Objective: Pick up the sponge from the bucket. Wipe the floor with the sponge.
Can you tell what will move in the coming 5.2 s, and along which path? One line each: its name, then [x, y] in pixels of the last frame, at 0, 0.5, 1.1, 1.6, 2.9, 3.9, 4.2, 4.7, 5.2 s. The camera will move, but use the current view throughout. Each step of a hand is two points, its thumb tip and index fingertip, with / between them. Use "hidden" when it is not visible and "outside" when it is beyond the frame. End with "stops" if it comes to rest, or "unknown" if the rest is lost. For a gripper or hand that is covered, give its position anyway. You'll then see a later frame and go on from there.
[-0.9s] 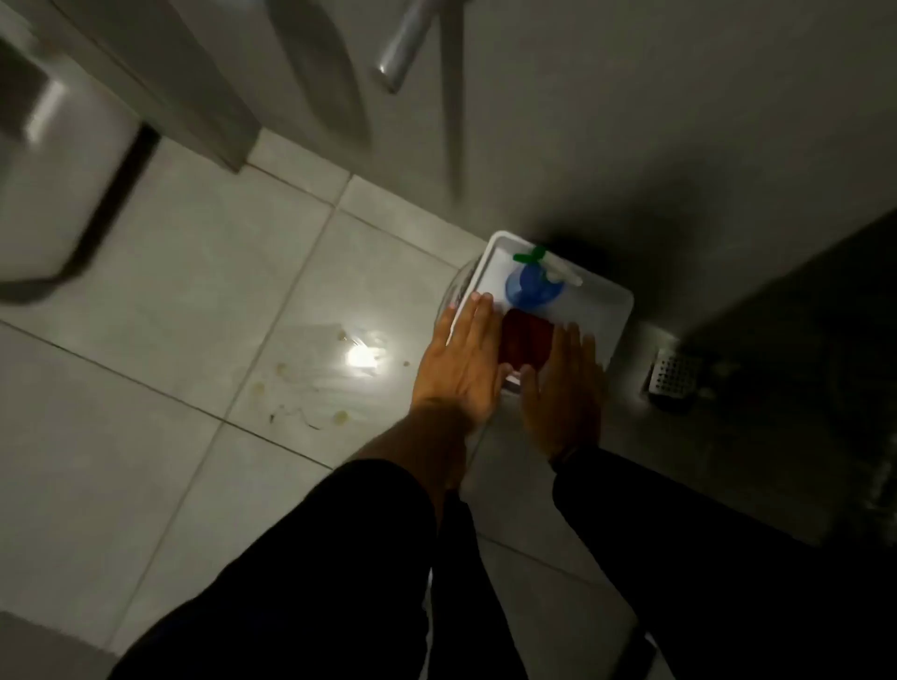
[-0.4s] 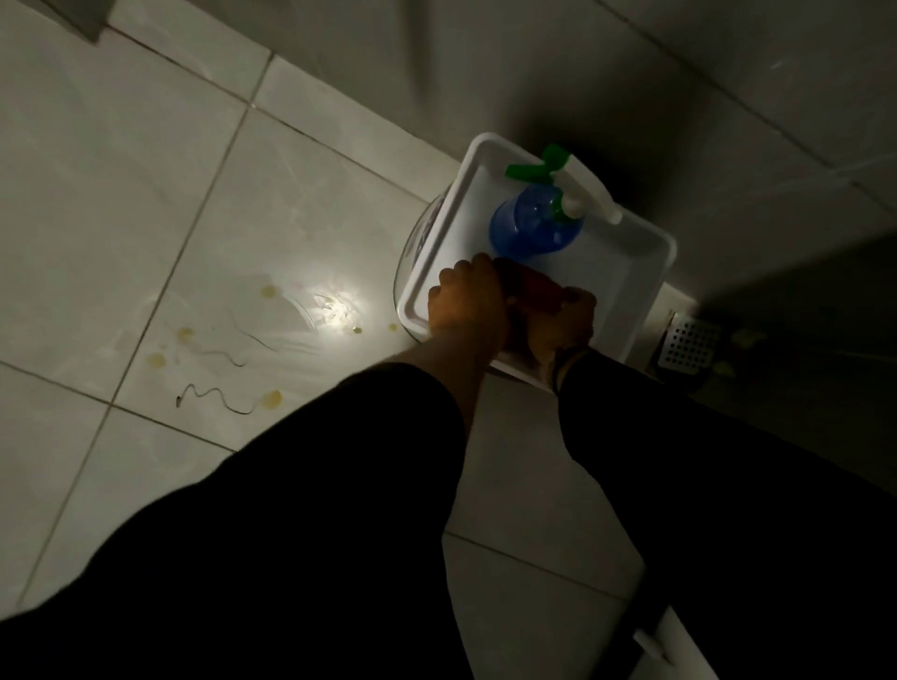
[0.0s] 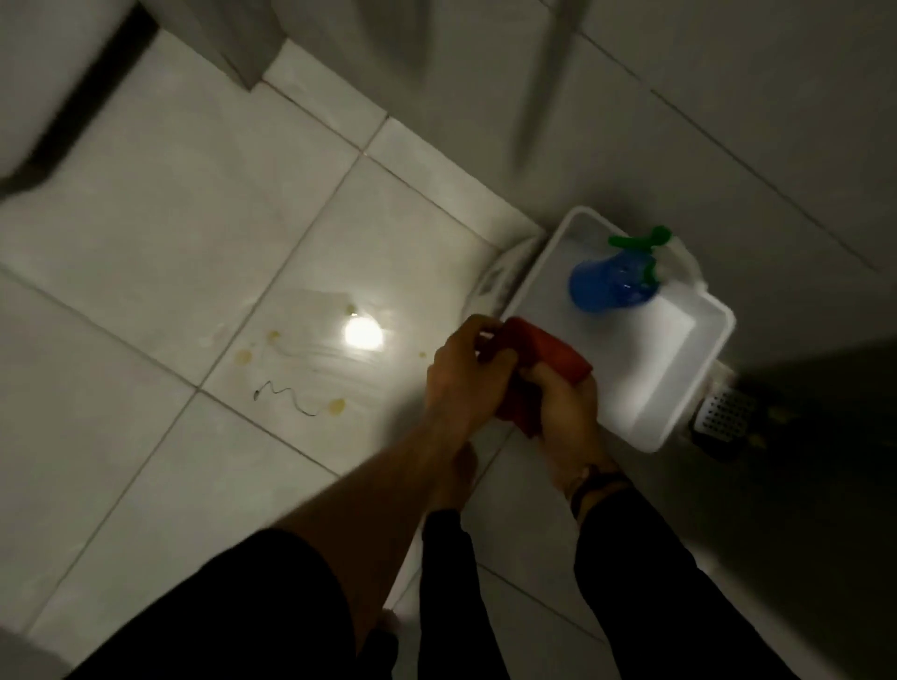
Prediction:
red sponge: [533, 367] [259, 357] [271, 430] [350, 426] [288, 335] [229, 360] [331, 390] [320, 392] [267, 406]
left hand: [498, 357]/[495, 332] [244, 437]/[212, 427] [241, 454]/[207, 441] stops
right hand: [513, 379]/[507, 351] [252, 356]/[261, 343] [285, 452]/[263, 430] [350, 432]/[337, 403] [281, 355]/[284, 321] [229, 383]/[220, 351] [336, 399]/[328, 369] [303, 404]/[315, 373] [253, 421]/[247, 388]

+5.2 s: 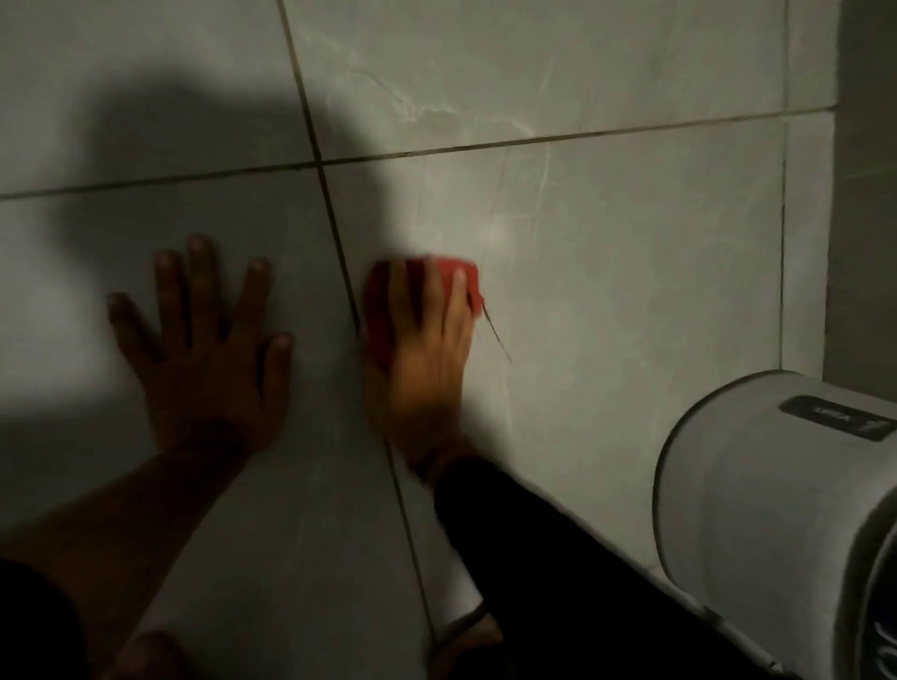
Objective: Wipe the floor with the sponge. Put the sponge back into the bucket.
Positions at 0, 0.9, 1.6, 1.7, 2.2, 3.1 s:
red sponge: [421, 306] [548, 406] [571, 271] [463, 319] [499, 440] outside
left hand: [273, 335]/[241, 262] [275, 335]/[241, 260] [275, 332]/[241, 260] [274, 335]/[240, 262] [357, 378]/[324, 350] outside
right hand: [366, 305]/[399, 244] [511, 412]/[525, 390] [504, 302]/[523, 258] [434, 358]/[443, 298] [497, 452]/[483, 419] outside

